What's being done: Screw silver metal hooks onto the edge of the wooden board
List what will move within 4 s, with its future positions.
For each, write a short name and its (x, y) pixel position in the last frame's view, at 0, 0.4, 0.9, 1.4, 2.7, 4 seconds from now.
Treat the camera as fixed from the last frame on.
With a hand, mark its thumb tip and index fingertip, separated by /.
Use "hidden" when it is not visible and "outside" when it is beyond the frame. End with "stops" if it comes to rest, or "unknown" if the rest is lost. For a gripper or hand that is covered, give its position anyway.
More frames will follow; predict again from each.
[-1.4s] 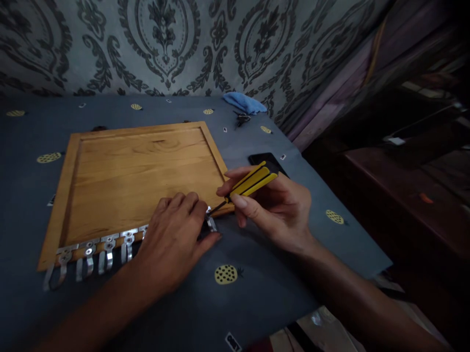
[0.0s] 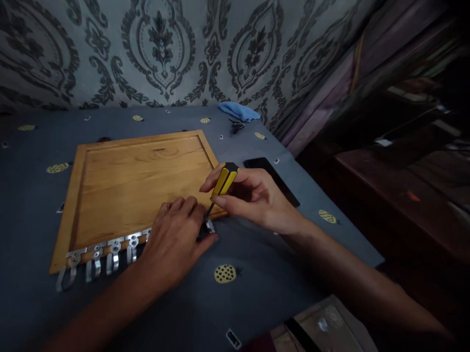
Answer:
yellow and black screwdriver: (222, 186) (225, 185) (232, 183) (231, 182) (236, 189) (237, 194)
right hand: (207, 199)/(203, 194) (204, 199)/(201, 173) (216, 193)/(224, 178) (220, 189)/(219, 157) (217, 206)/(232, 190) (220, 206)/(231, 192)

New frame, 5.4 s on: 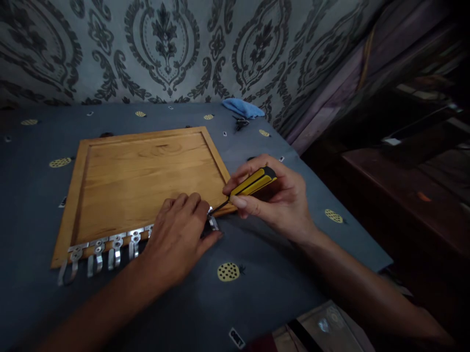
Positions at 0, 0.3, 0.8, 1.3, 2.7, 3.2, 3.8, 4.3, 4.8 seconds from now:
yellow and black screwdriver: (246, 189) (241, 187) (253, 177) (244, 183) (244, 183) (250, 190) (245, 184) (242, 184) (240, 184)
left hand: (215, 229)/(207, 216) (214, 229)/(206, 216) (215, 229)/(206, 217) (216, 229)/(206, 216) (216, 229)/(206, 215) (215, 227)/(206, 216) (214, 228)/(206, 216) (210, 234)/(202, 218) (210, 247)/(210, 218)
right hand: (227, 198)/(233, 180) (231, 198)/(222, 185) (240, 178)/(243, 177) (225, 189)/(235, 190) (229, 187)/(230, 184) (226, 198)/(244, 196) (219, 196)/(238, 194) (220, 190)/(236, 194) (221, 190)/(238, 195)

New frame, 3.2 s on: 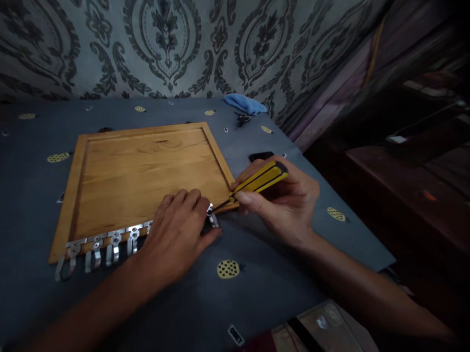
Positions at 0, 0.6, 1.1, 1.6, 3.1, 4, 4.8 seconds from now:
yellow and black screwdriver: (253, 185) (246, 180) (243, 180) (242, 180) (245, 181) (252, 184) (250, 177)
left hand: (215, 224)/(206, 213) (214, 225)/(206, 212) (210, 231)/(202, 215) (210, 244)/(210, 215) (208, 231)/(210, 221) (212, 229)/(211, 222) (206, 231)/(212, 222)
right hand: (227, 193)/(246, 192) (219, 191)/(240, 190) (221, 185)/(237, 190) (221, 185)/(240, 191) (222, 185)/(240, 191) (222, 190)/(239, 190) (234, 186)/(233, 172)

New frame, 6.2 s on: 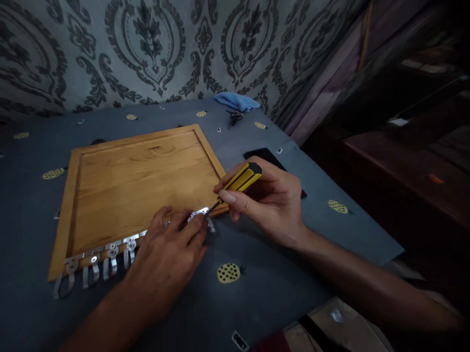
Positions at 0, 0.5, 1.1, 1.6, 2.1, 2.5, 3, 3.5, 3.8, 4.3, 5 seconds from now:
yellow and black screwdriver: (236, 185) (235, 190) (236, 192) (246, 190) (237, 192) (231, 190) (231, 189) (239, 194) (256, 180) (240, 191) (235, 190)
right hand: (215, 195)/(226, 193) (218, 198)/(223, 193) (216, 203)/(233, 199) (228, 196)/(243, 194) (217, 200)/(232, 198) (220, 201)/(215, 192) (222, 202)/(211, 182) (212, 204)/(237, 200) (234, 187)/(261, 186) (210, 201)/(241, 197) (215, 203)/(230, 198)

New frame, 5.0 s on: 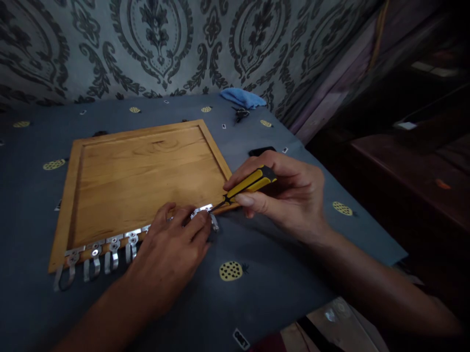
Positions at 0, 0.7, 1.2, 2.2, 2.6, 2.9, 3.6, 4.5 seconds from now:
yellow and black screwdriver: (246, 187) (252, 183) (247, 189) (239, 184) (244, 188) (268, 175) (243, 183) (245, 189)
right hand: (225, 200)/(239, 195) (239, 188)/(255, 189) (223, 200)/(244, 198) (226, 196)/(220, 189) (224, 200)/(243, 201) (259, 175)/(263, 176) (225, 193)/(222, 179) (217, 203)/(241, 198)

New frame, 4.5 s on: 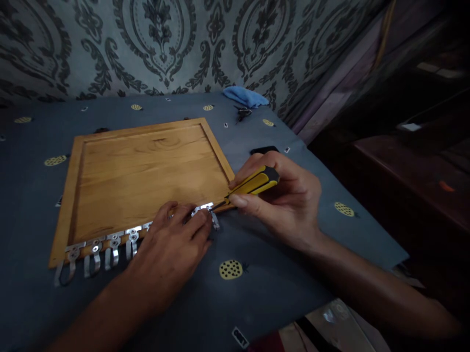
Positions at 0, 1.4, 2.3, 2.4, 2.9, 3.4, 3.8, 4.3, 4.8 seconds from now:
yellow and black screwdriver: (248, 187) (248, 182) (247, 188) (247, 187) (260, 177) (250, 183) (245, 192) (246, 188) (254, 181)
right hand: (219, 200)/(243, 197) (223, 190)/(235, 188) (218, 200)/(231, 197) (217, 198)/(234, 196) (238, 178)/(247, 181) (220, 193)/(234, 192) (224, 205)/(224, 200) (215, 200)/(238, 201) (227, 189)/(243, 198)

